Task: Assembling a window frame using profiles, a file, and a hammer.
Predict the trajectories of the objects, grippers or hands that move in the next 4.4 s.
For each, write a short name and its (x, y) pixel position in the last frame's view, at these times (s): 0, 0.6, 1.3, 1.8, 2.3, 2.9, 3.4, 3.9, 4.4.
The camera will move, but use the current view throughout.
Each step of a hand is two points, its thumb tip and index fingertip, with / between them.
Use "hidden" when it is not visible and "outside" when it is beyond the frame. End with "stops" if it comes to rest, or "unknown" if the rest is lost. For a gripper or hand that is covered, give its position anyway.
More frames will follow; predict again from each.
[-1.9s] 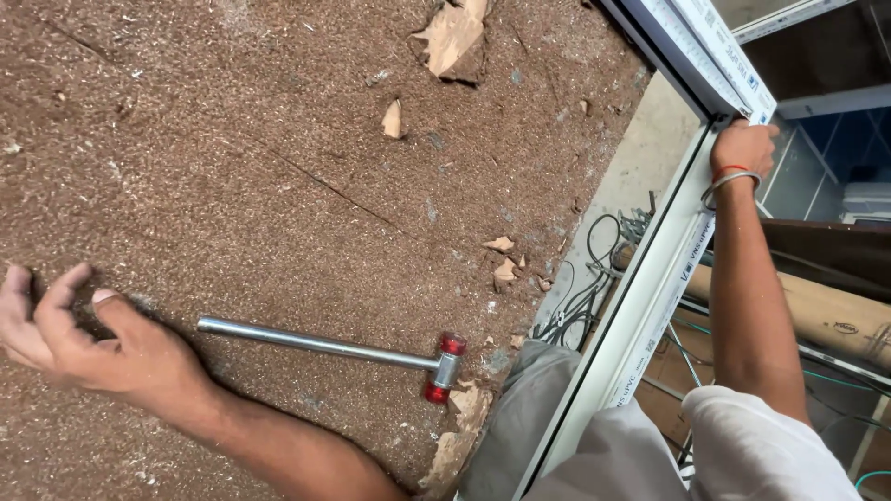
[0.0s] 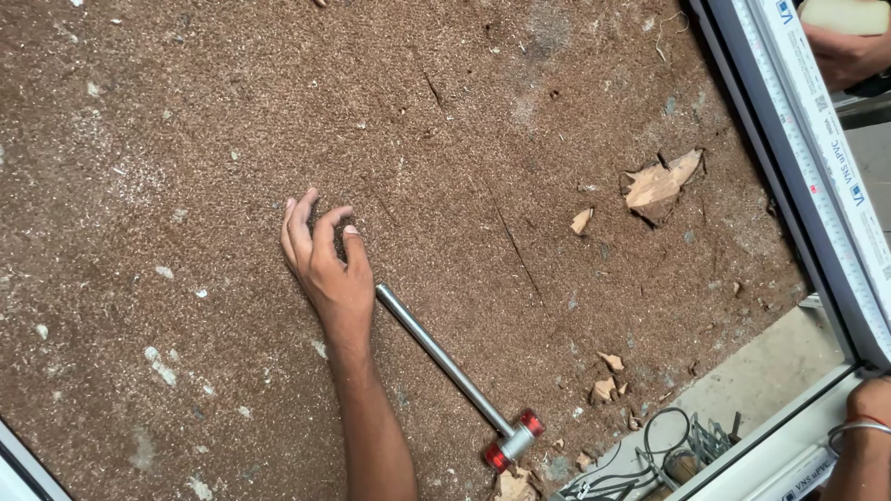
left hand: (350, 232)/(352, 216) (352, 223)/(352, 212) (340, 195)/(335, 190) (416, 371)/(395, 353) outside outside outside outside outside

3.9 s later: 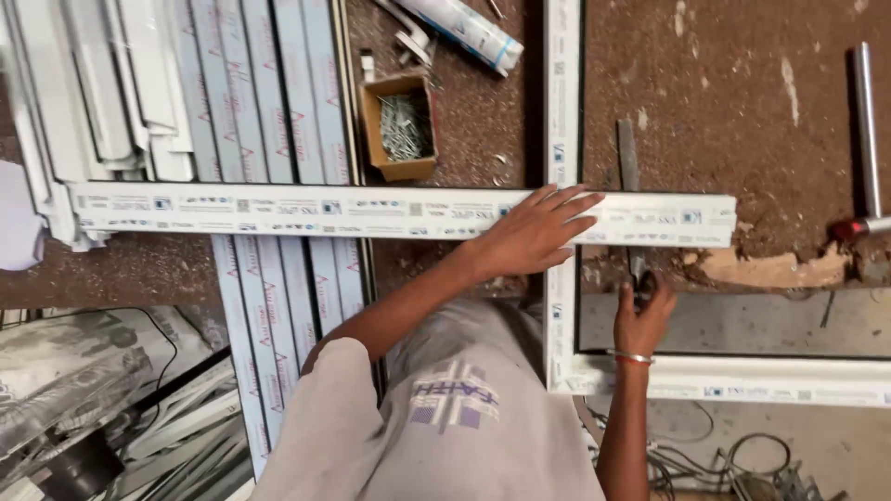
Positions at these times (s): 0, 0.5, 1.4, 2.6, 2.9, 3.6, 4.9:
white printed uPVC profile with end connector: (404, 214) (401, 186) stops
white grooved uPVC profile: hidden hidden hidden (412, 67) (492, 58) (498, 5) (486, 25)
left hand: (567, 251)/(594, 211) outside unknown
right hand: (627, 285)/(655, 271) (533, 254)/(592, 234) (514, 264)/(567, 250) (534, 267)/(577, 263) (535, 265)/(578, 260) (530, 270)/(575, 264) (531, 295)/(572, 282)

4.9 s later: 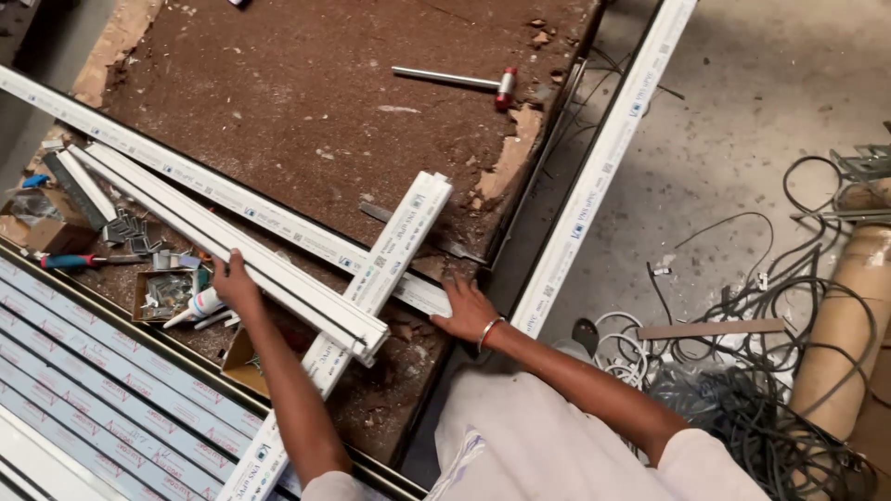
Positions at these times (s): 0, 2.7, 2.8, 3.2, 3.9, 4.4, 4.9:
white grooved uPVC profile: (230, 248) hidden hidden hidden hidden (336, 248) (336, 248)
tin snips with teal handles: hidden hidden hidden (378, 0) (445, 62) (638, 147) (691, 185)
left hand: (235, 250)/(217, 252) (379, 35)/(340, 33) (376, 46)/(336, 45) (378, 50)/(355, 55) (422, 102)/(403, 105) (627, 142)/(622, 152) (680, 198)/(679, 200)

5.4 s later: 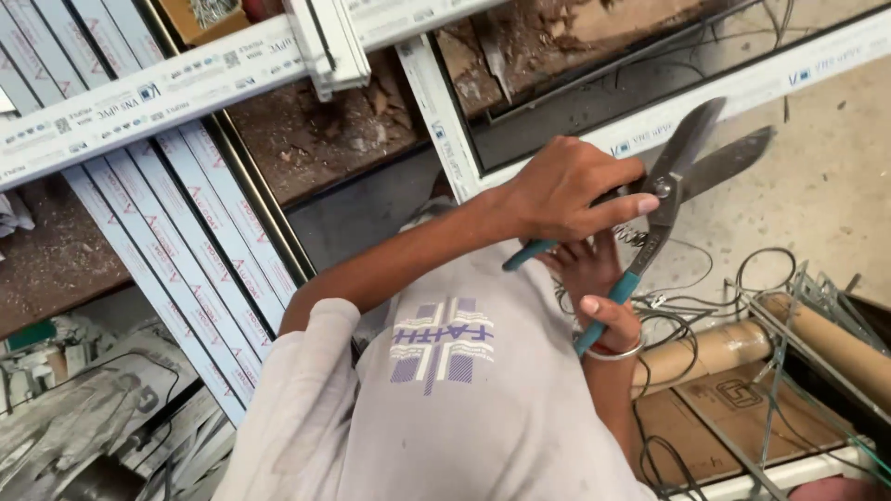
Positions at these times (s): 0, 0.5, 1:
white grooved uPVC profile: (327, 42) (302, 29) outside
tin snips with teal handles: (657, 209) (560, 236) (550, 199)
left hand: (645, 197)/(622, 194) outside (334, 31)/outside
right hand: (579, 302)/(581, 199) (513, 274)/(532, 213) (500, 251)/(522, 191)

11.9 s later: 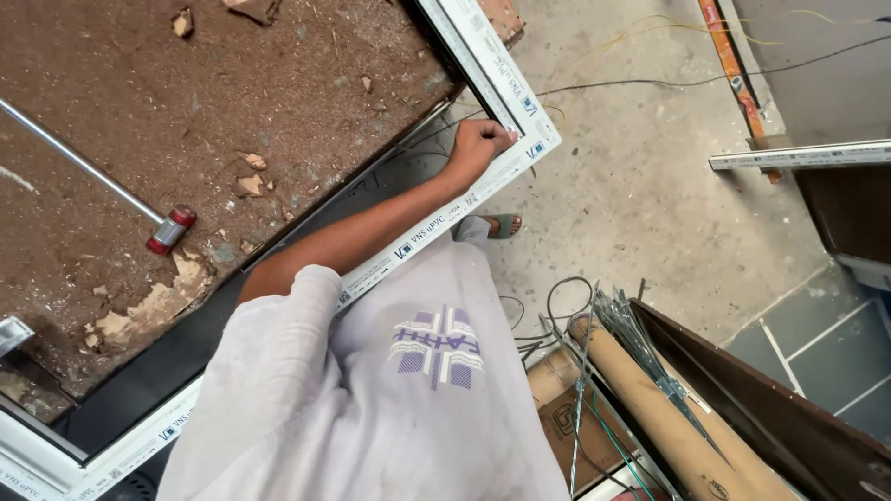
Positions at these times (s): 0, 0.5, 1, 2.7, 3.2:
tin snips with teal handles: hidden hidden hidden (597, 186) (560, 178)
measuring tape blade: (466, 56) (465, 65) (465, 57) outside outside
left hand: (513, 133)/(510, 142) (513, 137)/(511, 146) (513, 139)/(509, 144) (536, 134)/(524, 139) (542, 126)/(530, 129)

